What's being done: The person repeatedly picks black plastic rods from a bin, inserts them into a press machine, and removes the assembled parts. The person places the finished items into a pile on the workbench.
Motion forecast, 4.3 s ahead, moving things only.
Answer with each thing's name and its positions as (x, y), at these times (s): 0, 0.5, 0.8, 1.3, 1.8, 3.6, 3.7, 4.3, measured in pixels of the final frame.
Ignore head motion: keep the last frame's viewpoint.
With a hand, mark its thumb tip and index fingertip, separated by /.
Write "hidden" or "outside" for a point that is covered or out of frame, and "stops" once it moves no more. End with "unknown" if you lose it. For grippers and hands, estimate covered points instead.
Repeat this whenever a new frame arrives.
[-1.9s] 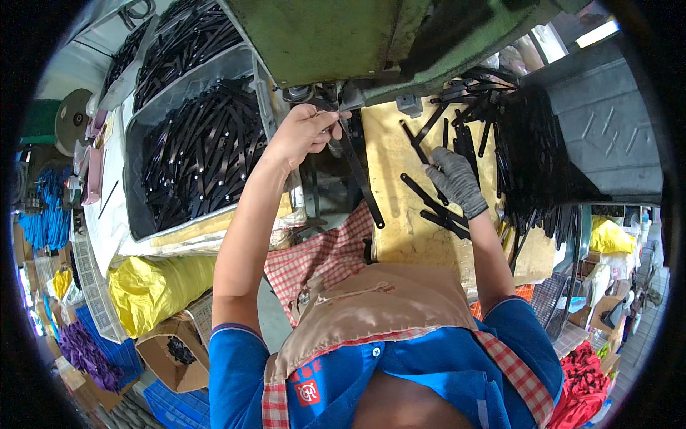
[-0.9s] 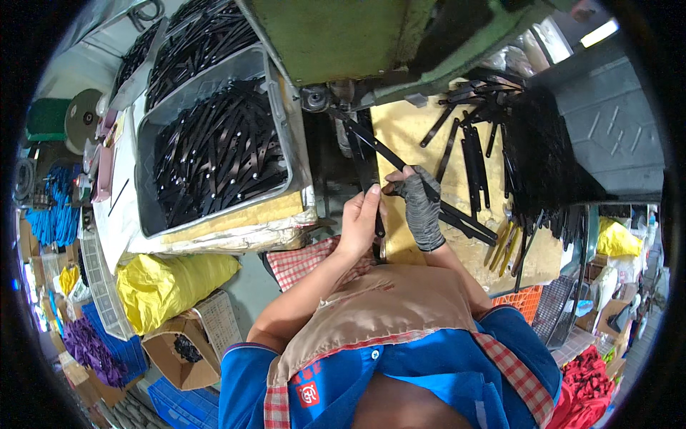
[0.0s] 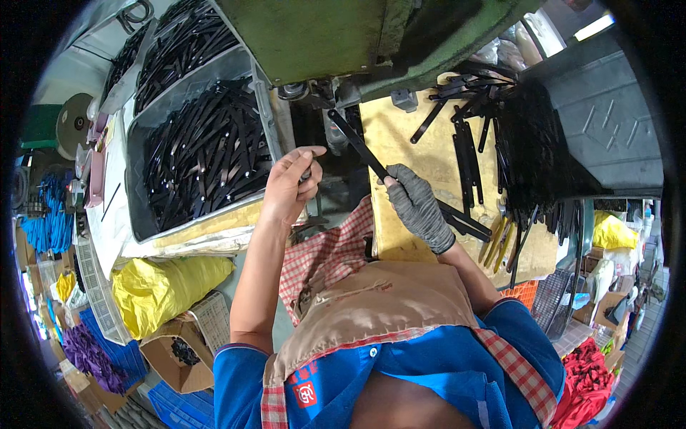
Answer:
black flat strip: (370, 159) (372, 164) (372, 164) (370, 163) (350, 179) hidden hidden hidden
black flat strip: (459, 217) (434, 200) (425, 171) (394, 153) (369, 164) hidden hidden hidden
black flat strip: hidden hidden hidden (423, 160) (423, 160) (423, 160) (423, 160) (352, 177)
black flat strip: hidden hidden hidden hidden hidden (415, 146) (412, 144) (381, 148)
handful of small metal rivets: (305, 175) (327, 178) (339, 180) (358, 183) hidden (318, 165) (324, 170) hidden
left hand: (307, 152)/(320, 149) (334, 110)/(345, 115) (313, 108)/(325, 109) (345, 152)/(370, 164) (358, 190)/(368, 212) (307, 144)/(324, 149) (313, 148)/(330, 155) (366, 185)/(377, 206)
right hand: (388, 184)/(387, 179) (458, 228)/(468, 204) (426, 183)/(434, 173) (402, 163)/(403, 157) (380, 178)/(381, 187) (430, 140)/(426, 137) (424, 138)/(421, 136) (409, 156)/(399, 158)

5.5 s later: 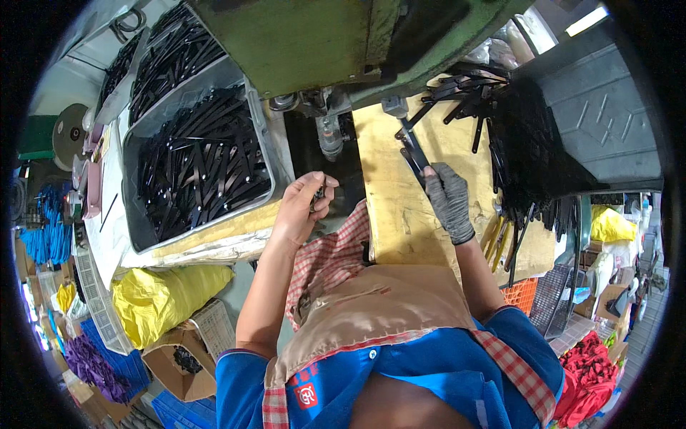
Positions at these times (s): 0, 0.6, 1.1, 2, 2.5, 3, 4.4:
black flat strip: (420, 157) (363, 176) (363, 176) (345, 184) hidden hidden hidden
black flat strip: (416, 174) (415, 170) (424, 187) (361, 172) hidden hidden hidden
black flat strip: hidden (420, 170) (420, 170) (420, 170) (428, 175) (379, 137) (344, 180)
black flat strip: hidden hidden hidden (423, 189) (423, 189) hidden (402, 131)
handful of small metal rivets: (318, 195) (322, 188) (325, 182) (304, 188) (290, 193) hidden (344, 203)
left hand: (318, 172)/(333, 183) (324, 117)/(328, 138) (313, 155)/(333, 167) (350, 198)/(357, 223) (288, 170)/(294, 162) (319, 173)/(331, 178) (336, 178)/(354, 192)
right hand: (427, 172)/(428, 173) (398, 189)/(405, 183) (420, 174)/(420, 175) (378, 193)/(375, 199) (433, 181)/(440, 179) (378, 130)/(380, 130) (390, 131)/(386, 130)

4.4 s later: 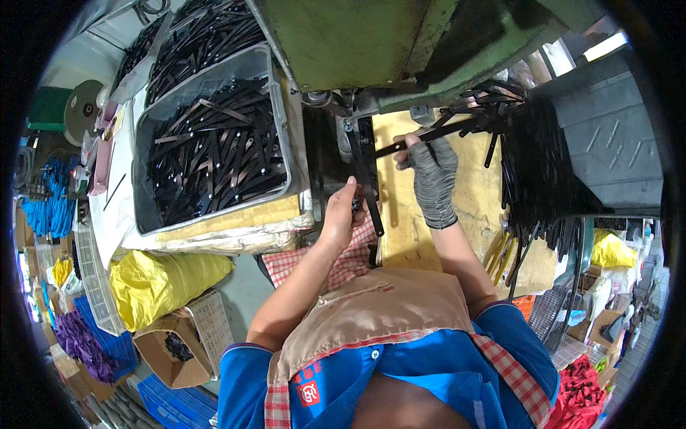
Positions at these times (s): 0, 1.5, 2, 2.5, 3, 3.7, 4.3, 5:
bunch of black flat strips: (488, 105) (480, 105) (476, 106) (479, 120) (476, 127) (478, 153) (467, 135) (467, 135)
handful of small metal rivets: (357, 204) (294, 195) (299, 208) (303, 220) (315, 226) (330, 228) stops
left hand: (351, 179)/(367, 194) (274, 177)/(298, 193) (296, 178)/(314, 195) (288, 199)/(305, 216) (302, 206)/(315, 218) (328, 213)/(331, 210) (345, 214)/(355, 227) (330, 211)/(333, 231)
right hand: (410, 138)/(406, 136) (480, 86)/(492, 83) (469, 96)/(485, 81) (468, 135)/(480, 114) (463, 125)/(476, 111) (459, 193)/(487, 174) (459, 212)/(485, 192) (432, 167)/(437, 161)

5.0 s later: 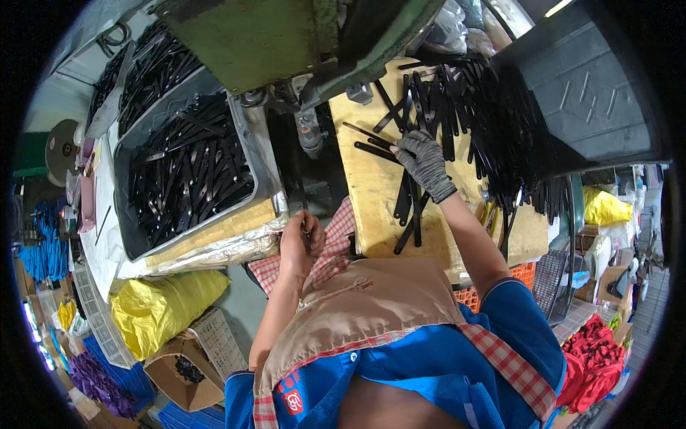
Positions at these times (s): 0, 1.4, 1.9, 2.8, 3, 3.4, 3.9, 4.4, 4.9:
black flat strip: (384, 140) (325, 178) (325, 178) (322, 177) (312, 178) (316, 179) (315, 183) stops
black flat strip: hidden hidden (436, 150) (354, 175) (355, 172) (350, 168) (349, 172) (344, 171) (343, 172)
left hand: (300, 209)/(307, 228) (306, 111)/(302, 124) (272, 131)/(290, 135) (323, 184)/(335, 205) (320, 189)/(330, 211) (325, 194)/(336, 218) (326, 195)/(335, 221) (327, 195)/(338, 220) (325, 197)/(334, 225)
right hand: (399, 149)/(402, 142) (406, 171)/(417, 159) (444, 133)/(442, 134) (310, 129)/(319, 147) (308, 133)/(319, 152) (309, 125)/(322, 149) (304, 131)/(316, 152) (306, 127)/(316, 150) (354, 185)/(357, 208)

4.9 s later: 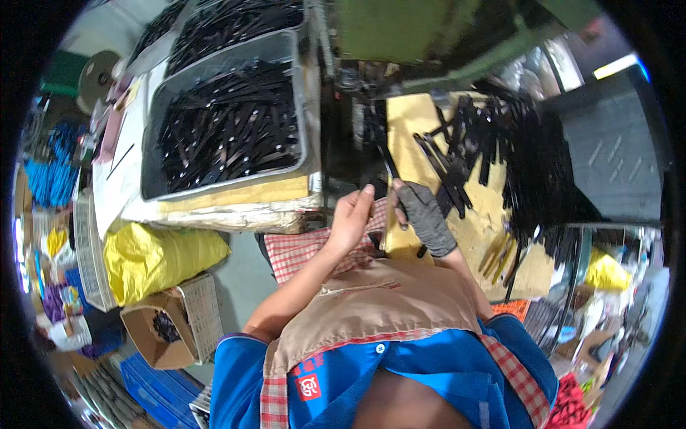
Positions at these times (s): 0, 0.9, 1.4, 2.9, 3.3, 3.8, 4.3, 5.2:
black flat strip: hidden hidden hidden (437, 161) (396, 152) (387, 163) hidden hidden
black flat strip: hidden hidden hidden hidden hidden (456, 184) (456, 181) (381, 164)
black flat strip: hidden hidden hidden hidden hidden hidden (439, 226) (451, 170)
handful of small metal rivets: hidden hidden hidden hidden (362, 192) hidden hidden (330, 160)
left hand: (366, 186)/(368, 215) (337, 171)/(347, 170) (362, 190)/(371, 195) (330, 115)/(345, 118) (358, 166)/(374, 183) (367, 181)/(373, 208) (312, 151)/(320, 146) (335, 139)/(334, 155)
right hand: (398, 181)/(394, 205) (453, 163)/(454, 152) (453, 158)/(453, 147) (441, 177)/(445, 177) (405, 164)/(409, 166) (401, 190)/(402, 197) (439, 221)/(448, 220) (452, 188)/(463, 184)

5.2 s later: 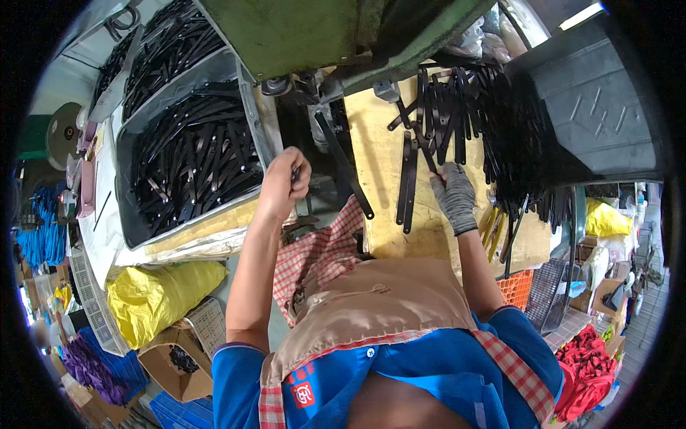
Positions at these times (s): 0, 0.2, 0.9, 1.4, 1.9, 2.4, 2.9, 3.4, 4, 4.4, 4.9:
black flat strip: (345, 166) (345, 166) (345, 166) (345, 166) (315, 163) hidden hidden hidden hidden hidden hidden
black flat strip: (427, 156) (428, 175) (366, 152) (359, 153) (342, 157) hidden hidden hidden hidden hidden hidden
black flat strip: (412, 187) (412, 187) (412, 187) (412, 187) (412, 187) (410, 193) (373, 125) (351, 166) (351, 166) (338, 172) (228, 149)
black flat strip: (403, 178) (403, 178) (403, 178) (403, 178) (403, 178) (403, 178) (403, 178) (410, 177) (350, 149) (353, 160) (229, 127)
handful of small metal rivets: (295, 174) (303, 176) (325, 183) (339, 187) (330, 192) (321, 197) (311, 203) hidden hidden hidden hidden
left hand: (296, 151)/(298, 168) (302, 111)/(311, 123) (322, 106)/(317, 127) (328, 154)/(352, 177) (328, 180)/(338, 205) (305, 176)/(316, 171) (310, 179)/(324, 181) (299, 115)/(310, 119) (307, 136)/(324, 148) (354, 185)/(362, 204) (243, 148)/(263, 148)
right hand: (430, 174)/(441, 168) (430, 178)/(435, 175) (382, 167)/(384, 169) (372, 168)/(379, 170) (403, 172)/(414, 176) (408, 182)/(415, 183) (393, 123)/(392, 117) (406, 181)/(417, 175) (362, 158)/(365, 155) (371, 181)/(377, 187) (397, 106)/(409, 104)

